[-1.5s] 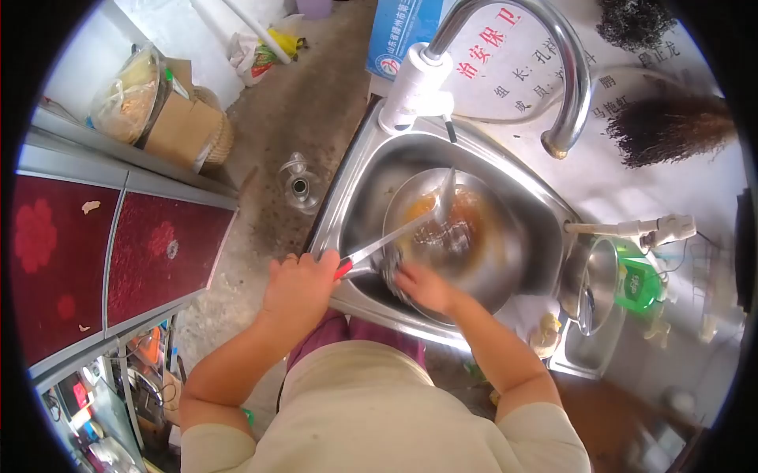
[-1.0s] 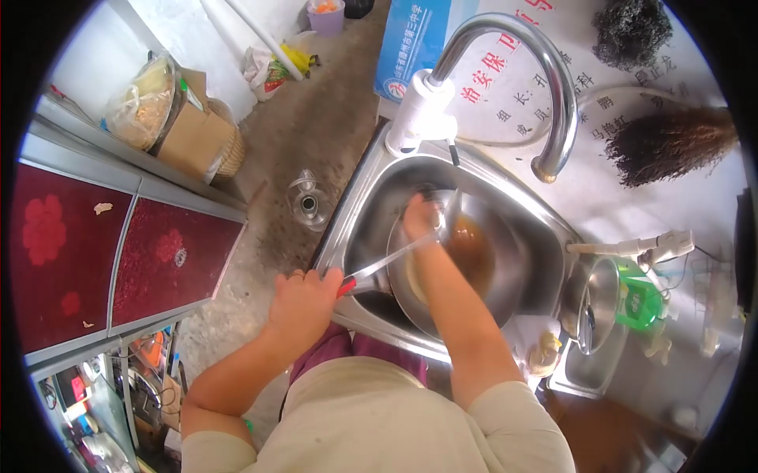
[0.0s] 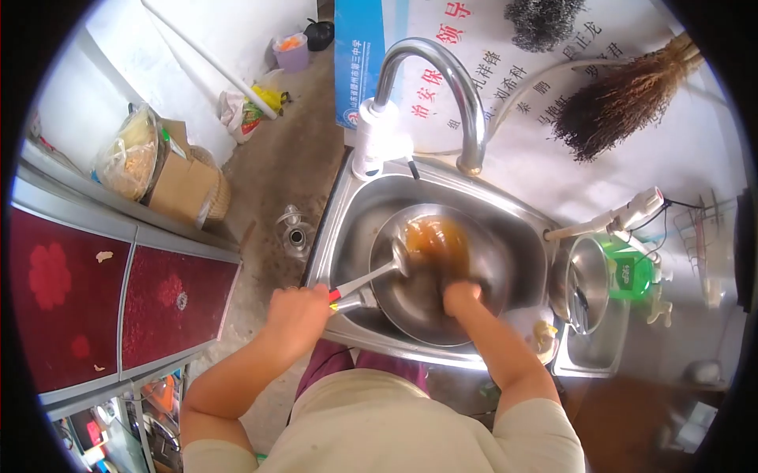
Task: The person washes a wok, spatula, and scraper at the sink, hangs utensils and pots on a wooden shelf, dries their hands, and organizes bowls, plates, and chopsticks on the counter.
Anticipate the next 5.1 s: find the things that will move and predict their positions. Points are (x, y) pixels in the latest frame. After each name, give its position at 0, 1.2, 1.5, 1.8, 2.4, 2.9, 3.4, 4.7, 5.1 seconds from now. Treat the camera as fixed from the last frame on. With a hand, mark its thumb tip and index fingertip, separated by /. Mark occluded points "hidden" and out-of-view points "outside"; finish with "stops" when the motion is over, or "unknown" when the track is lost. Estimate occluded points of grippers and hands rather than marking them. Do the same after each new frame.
steel wok: (438, 272) (437, 272) (437, 272) (445, 277) (464, 273) (452, 287) (429, 274) (419, 251) (430, 269)
red-handled steel spatula: (367, 279) (407, 277) (424, 272) (444, 269) hidden hidden hidden hidden hidden
steel wool scrubber: (456, 284) (497, 286) (480, 311) (509, 323) (556, 333) (531, 301) (521, 253) (518, 236) (531, 257)
left hand: (331, 312)/(314, 303) (369, 293)/(379, 267) (378, 293)/(402, 272) (383, 292)/(423, 263) (397, 319)/(413, 295) (367, 326)/(388, 302) (351, 322)/(368, 311) (331, 297)/(346, 275) (348, 316)/(359, 284)
right hand: (451, 303)/(453, 298) (487, 305)/(486, 302) (481, 313)/(479, 306) (514, 324)/(512, 310) (549, 336)/(552, 314) (467, 309)/(485, 286) (504, 246)/(506, 226) (530, 229)/(522, 211) (540, 246)/(529, 231)

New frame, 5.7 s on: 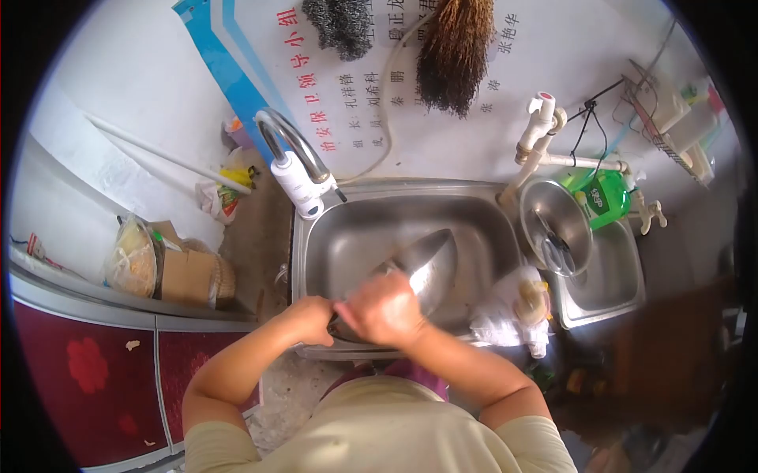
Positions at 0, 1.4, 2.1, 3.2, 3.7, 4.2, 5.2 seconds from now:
steel wok: (405, 281) (384, 277) stops
red-handled steel spatula: hidden (345, 282) (326, 274) (322, 283) (336, 273) (323, 256) (337, 238)
steel wool scrubber: (379, 284) (407, 253) (403, 271) stops
left hand: (328, 339)/(338, 313) (316, 306)/(310, 296) (303, 291)/(306, 305) (303, 310)/(309, 314) (305, 299)/(312, 280) (304, 262)/(299, 257) (298, 177)/(297, 214)
right hand: (346, 305)/(364, 306) (440, 223)/(408, 233) (381, 262)/(388, 251) (358, 232)/(351, 232) (368, 246)/(360, 239) (326, 258)/(327, 258) (352, 257)/(349, 253)

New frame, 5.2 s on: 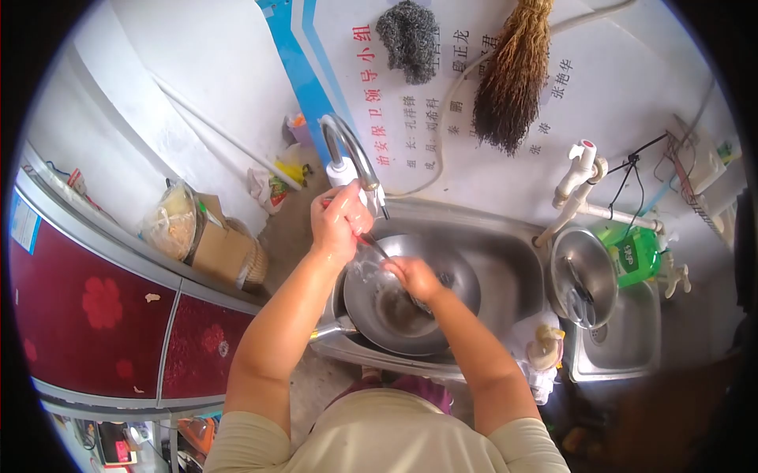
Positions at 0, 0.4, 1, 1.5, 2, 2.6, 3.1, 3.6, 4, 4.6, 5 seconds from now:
red-handled steel spatula: (374, 246) (323, 252) (395, 291) (406, 322) (380, 313) (416, 355) outside hidden hidden hidden hidden
dark faucet lever: (385, 210) (385, 210) (385, 210) (385, 210) (378, 209) (366, 235) hidden hidden hidden hidden hidden
left hand: (350, 181)/(343, 214) (339, 241)/(328, 269) (413, 343)/(389, 338) (411, 319)/(432, 300) (388, 221)/(393, 210) (398, 300)/(424, 278) outside outside unknown
right hand: (385, 268)/(383, 264) (408, 268)/(408, 260) (392, 253)/(387, 249) (401, 277)/(391, 279) (390, 297)/(387, 287) (423, 338)/(436, 323) outside outside outside unknown

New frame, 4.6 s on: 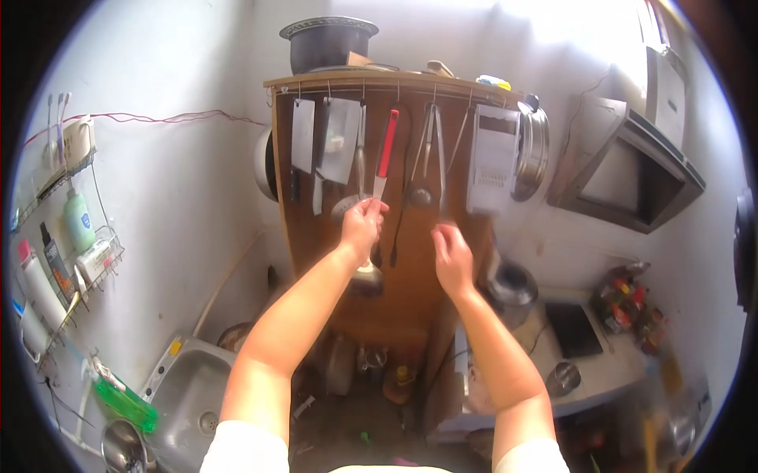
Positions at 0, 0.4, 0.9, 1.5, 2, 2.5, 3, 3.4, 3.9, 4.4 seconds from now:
red-handled steel spatula: (378, 195) (390, 165) stops
steel tongs and small slotted ladle: (429, 160) (427, 155) (424, 154) (425, 145) (398, 248) (405, 252) (391, 243) (366, 231) (336, 244) (261, 261)
thin steel tongs: (461, 140) (461, 140) (461, 140) (461, 140) (461, 140) (461, 140) (466, 143) (412, 208) (377, 225) (281, 239)
left hand: (379, 201)/(385, 210) (392, 164)/(398, 173) (389, 173)/(395, 184) (377, 188)/(373, 183) (411, 245)/(408, 242) (426, 257)/(421, 252) (413, 247)/(411, 245) (386, 235)/(385, 231) (357, 246)/(356, 239) (277, 262)/(276, 258)
right hand: (437, 233)/(440, 228) (438, 163)/(448, 153) (425, 141)/(444, 134) (423, 129)/(428, 133) (390, 208)/(392, 206) (404, 214)/(411, 209) (444, 162)/(447, 157) (399, 231)/(393, 211) (369, 265)/(362, 241) (312, 211)/(322, 203)

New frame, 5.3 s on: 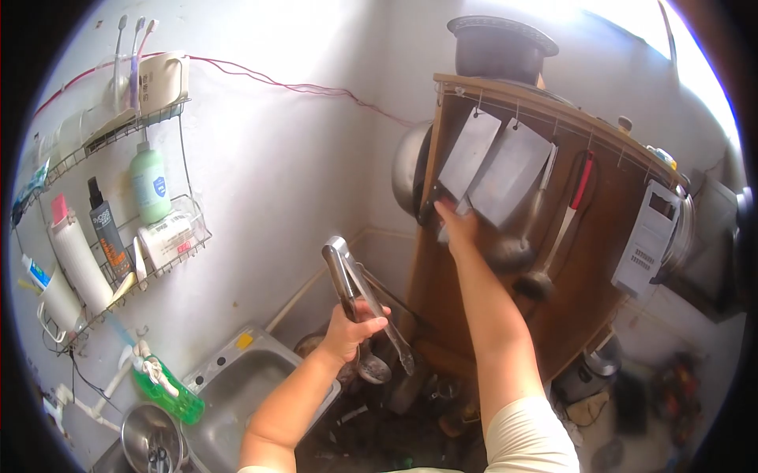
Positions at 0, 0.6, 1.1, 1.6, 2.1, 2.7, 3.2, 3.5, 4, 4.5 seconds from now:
steel tongs and small slotted ladle: (361, 305) (355, 312) (349, 362) outside hidden hidden hidden hidden hidden hidden
thin steel tongs: (391, 302) (377, 306) (384, 360) outside hidden hidden hidden hidden hidden hidden
pair of steel cleavers: (489, 171) (486, 168) (497, 215) outside hidden hidden outside stops
left hand: (384, 322)/(382, 310) (375, 331)/(376, 320) (378, 378)/(375, 363) outside unknown
right hand: (437, 205)/(451, 199) (430, 208)/(439, 191) (419, 287)/(418, 254) outside unknown

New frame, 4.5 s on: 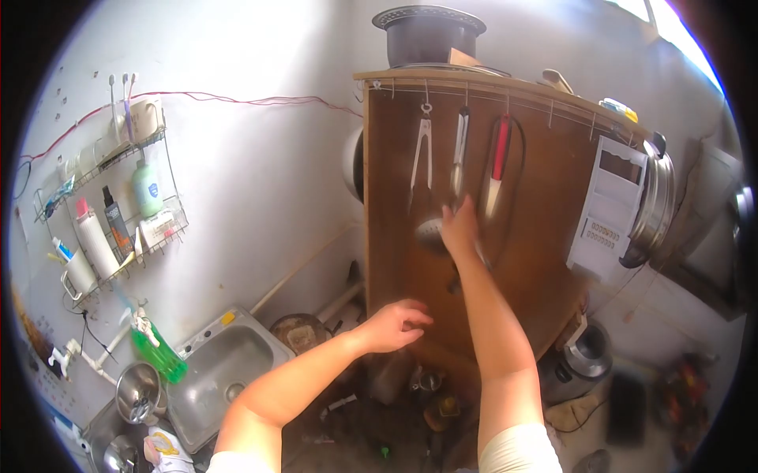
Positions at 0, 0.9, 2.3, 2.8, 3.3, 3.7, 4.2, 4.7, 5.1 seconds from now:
large perforated steel skimmer: (454, 195) (325, 295) (193, 402) hidden outside hidden hidden hidden hidden
steel tongs with hanging ring: (422, 156) (422, 156) (231, 351) (108, 455) (109, 467) hidden hidden hidden hidden
left hand: (420, 332)/(430, 321) (335, 319)/(331, 321) (210, 435)/(211, 431) unknown
right hand: (450, 203)/(466, 197) (424, 193)/(446, 180) (257, 364)/(257, 367) (123, 461)/(121, 459) (115, 472)/(114, 462) outside (343, 413)/(345, 421) (426, 389)/(413, 398) (455, 386)/(452, 376)

